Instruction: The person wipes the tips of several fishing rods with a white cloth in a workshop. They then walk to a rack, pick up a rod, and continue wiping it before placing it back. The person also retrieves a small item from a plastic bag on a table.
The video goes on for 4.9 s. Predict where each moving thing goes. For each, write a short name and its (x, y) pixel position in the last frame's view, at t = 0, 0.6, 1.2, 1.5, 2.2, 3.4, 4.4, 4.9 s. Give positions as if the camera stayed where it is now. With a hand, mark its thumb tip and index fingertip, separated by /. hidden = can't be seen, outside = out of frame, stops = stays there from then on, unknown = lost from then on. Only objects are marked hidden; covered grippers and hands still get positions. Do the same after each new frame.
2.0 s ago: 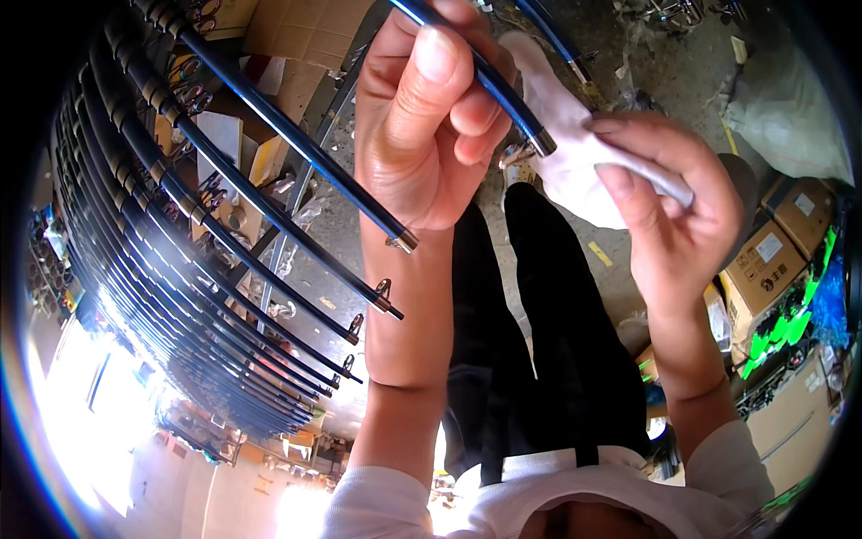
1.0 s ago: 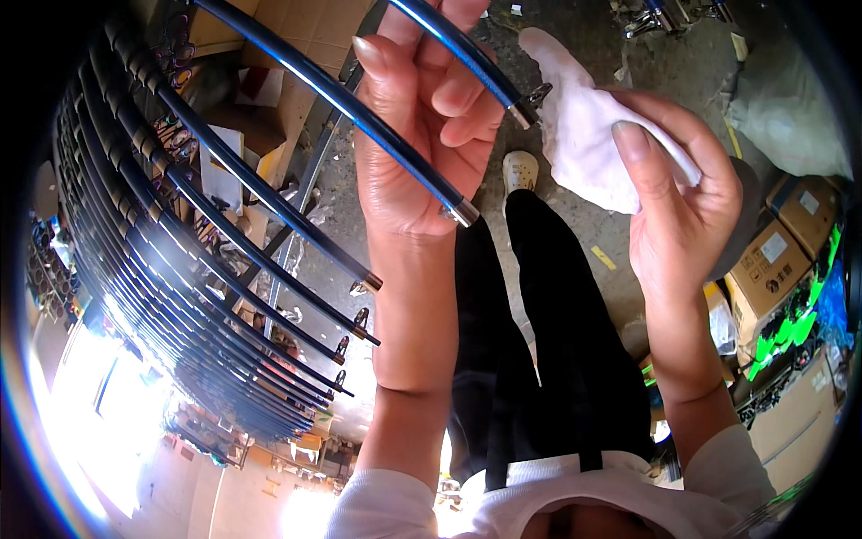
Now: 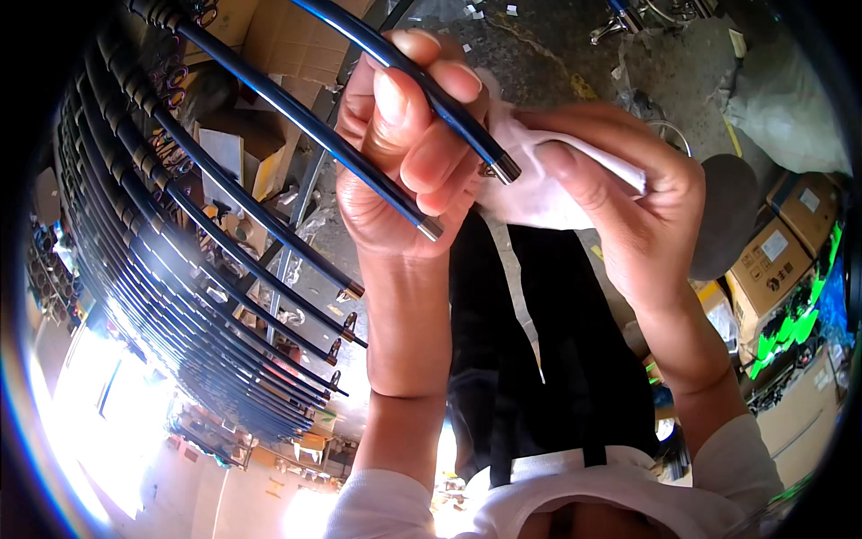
white cloth: (539, 175) (574, 157) (567, 153) (586, 147) (649, 94) (664, 129) (724, 107) (705, 101)
blue telescopic fishing rod: (391, 57) (384, 30) (407, 40) (386, 23) outside stops
left hand: (351, 87)/(414, 31) (442, 87)/(461, 58) (391, 97)/(457, 37) (365, 100)/(422, 42) outside outside outside outside
right hand: (549, 161)/(529, 120) (516, 184)/(528, 132) (609, 123)/(568, 98) (624, 126)/(598, 110) (680, 119)/(683, 81) (716, 111)/(668, 75) (758, 103)/(712, 69) (691, 108)/(691, 40)

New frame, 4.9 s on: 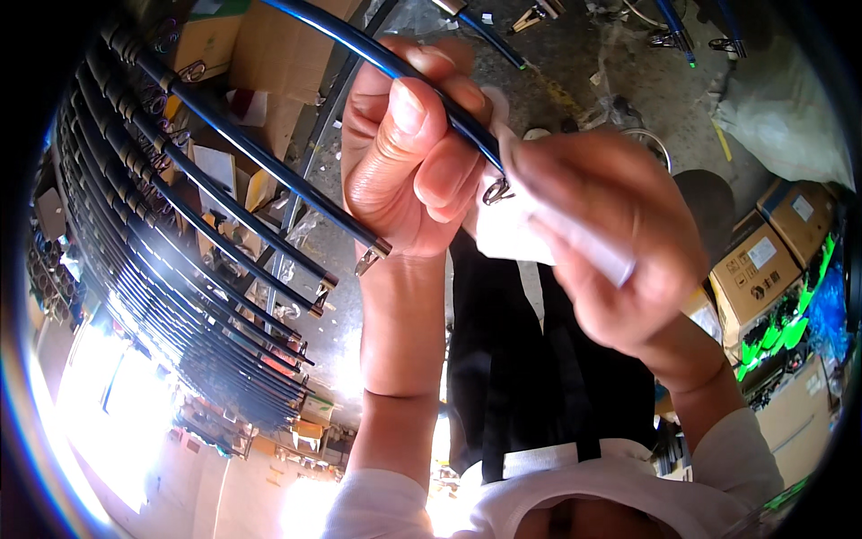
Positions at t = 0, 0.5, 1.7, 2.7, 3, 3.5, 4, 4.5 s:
white cloth: (525, 216) (547, 162) (539, 106) (597, 114) (603, 103) (562, 77) (652, 133) (636, 70)
blue telescopic fishing rod: (370, 51) (322, 62) (290, 53) stops
blue telescopic fishing rod: (465, 16) (465, 16) (370, 15) (269, 33) stops
blue telescopic fishing rod: hidden hidden hidden (635, 6) (635, 6) (635, 6) outside outside
left hand: (381, 91)/(413, 52) (304, 122)/(353, 73) (379, 66)/(421, 23) outside outside (395, 2)/outside outside outside
right hand: (524, 213)/(507, 157) (583, 150)/(552, 114) (573, 194)/(564, 135) (622, 125)/(605, 81) (615, 122)/(609, 68) (581, 147)/(572, 89) (682, 130)/(664, 93) (651, 133)/(651, 80)

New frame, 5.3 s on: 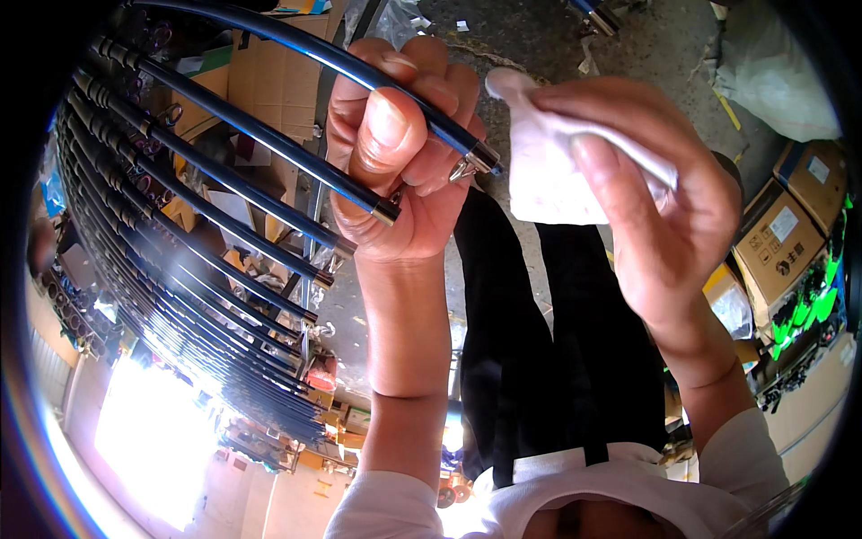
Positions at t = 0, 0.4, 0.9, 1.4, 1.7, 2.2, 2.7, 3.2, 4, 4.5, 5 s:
white cloth: (552, 164) (516, 152) (598, 115) (581, 59) (572, 35) (624, 62) (629, 191) (594, 349) (425, 530) (411, 510) (370, 499)
blue telescopic fishing rod: (330, 57) (322, 56) (316, 16) (316, 16) (316, 16) (316, 16) (316, 16) hidden hidden hidden hidden
blue telescopic fishing rod: (593, 13) (593, 13) outside outside outside outside outside hidden hidden hidden hidden
left hand: (358, 130)/(389, 69) (333, 148)/(364, 83) (316, 37)/outside outside outside outside (536, 184)/(546, 193) unknown
right hand: (582, 155)/(548, 113) (545, 162)/(511, 113) (632, 109)/(612, 69) (636, 98)/(595, 41) (636, 85)/(596, 18) (666, 45)/(610, 29) (638, 174)/(621, 165) (593, 330)/(579, 319) (412, 521)/(407, 517) (408, 500)/(404, 494) (362, 484)/(361, 483)

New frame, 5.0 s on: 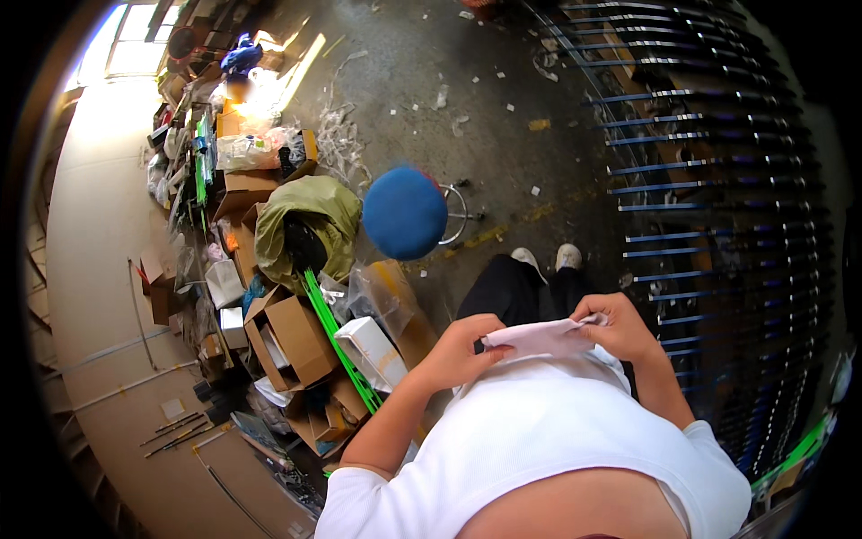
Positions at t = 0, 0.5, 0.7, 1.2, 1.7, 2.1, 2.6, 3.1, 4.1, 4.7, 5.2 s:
white cloth: (541, 338) (485, 141) (411, 71) outside outside outside outside stops
left hand: (509, 352)/(505, 343) (461, 159)/(466, 142) (405, 101)/(415, 75) (334, 18)/(341, 11) (315, 24)/(320, 22) (301, 4)/(305, 1) outside outside outside outside outside
right hand: (575, 333)/(573, 325) (503, 150)/(508, 146) (414, 78)/(421, 77) outside outside outside outside outside outside outside outside

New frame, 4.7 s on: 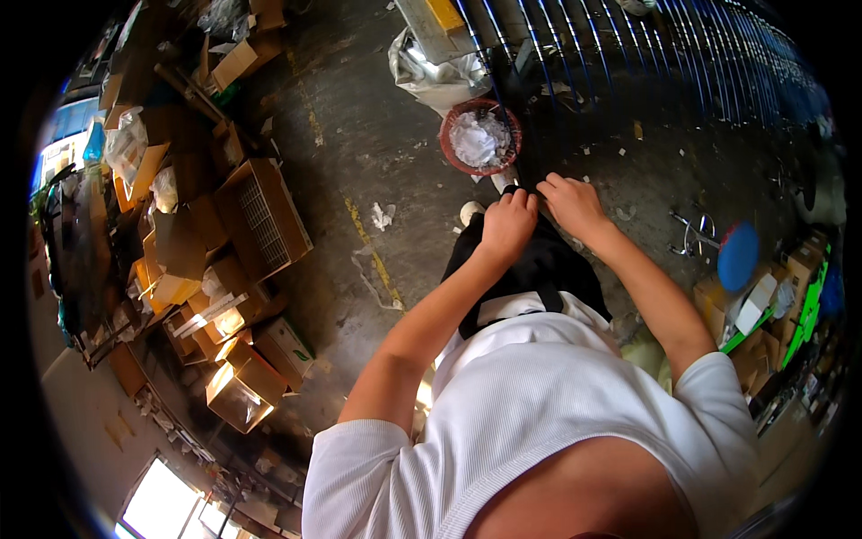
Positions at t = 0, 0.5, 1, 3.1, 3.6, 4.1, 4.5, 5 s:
left hand: (527, 213)/(528, 203) (557, 159)/(563, 144) (544, 105)/(549, 91) (655, 148)/(653, 146) (650, 123)/(645, 100) (639, 170)/(637, 164) (617, 181)/(618, 165) (611, 183)/(612, 166)
right hand: (552, 198)/(543, 187) (581, 141)/(569, 134) (588, 92)/(572, 81) (675, 141)/(660, 135) (679, 131)/(668, 107) (673, 179)/(670, 158) (653, 165)/(650, 143) (618, 163)/(612, 138)

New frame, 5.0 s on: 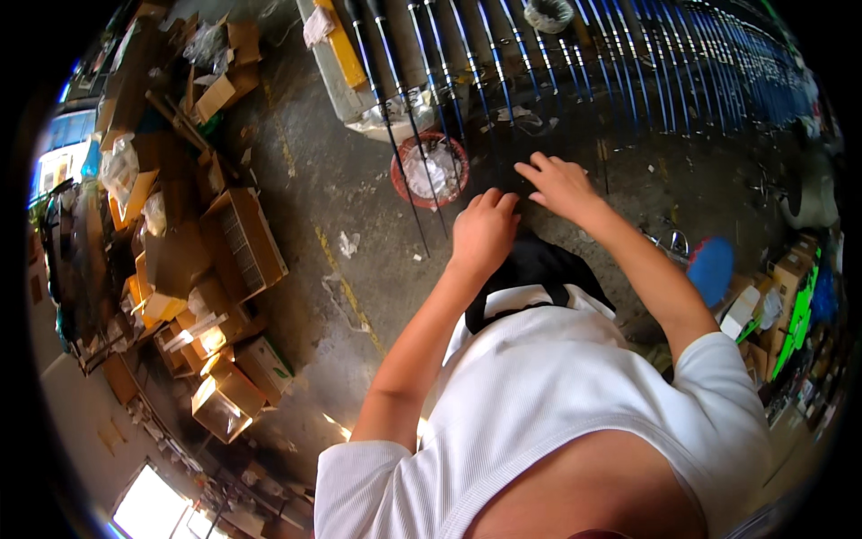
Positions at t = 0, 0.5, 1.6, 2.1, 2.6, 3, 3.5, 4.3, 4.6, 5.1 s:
left hand: (513, 218)/(514, 201) (497, 208)/(500, 197) (611, 152)/(608, 138) (610, 151)/(608, 139) (604, 146)/(604, 143) (625, 128)/(628, 118) (629, 175)/(629, 177) (655, 137)/(653, 134) (650, 143)/(649, 143) (672, 132)/(673, 125)
right hand: (536, 194)/(525, 169) (580, 165)/(573, 151) (646, 127)/(635, 116) (644, 139)/(629, 127) (628, 139)/(609, 129) (664, 132)/(651, 118) (652, 159)/(634, 151) (669, 133)/(659, 128) (670, 131)/(654, 126) (692, 126)/(681, 121)

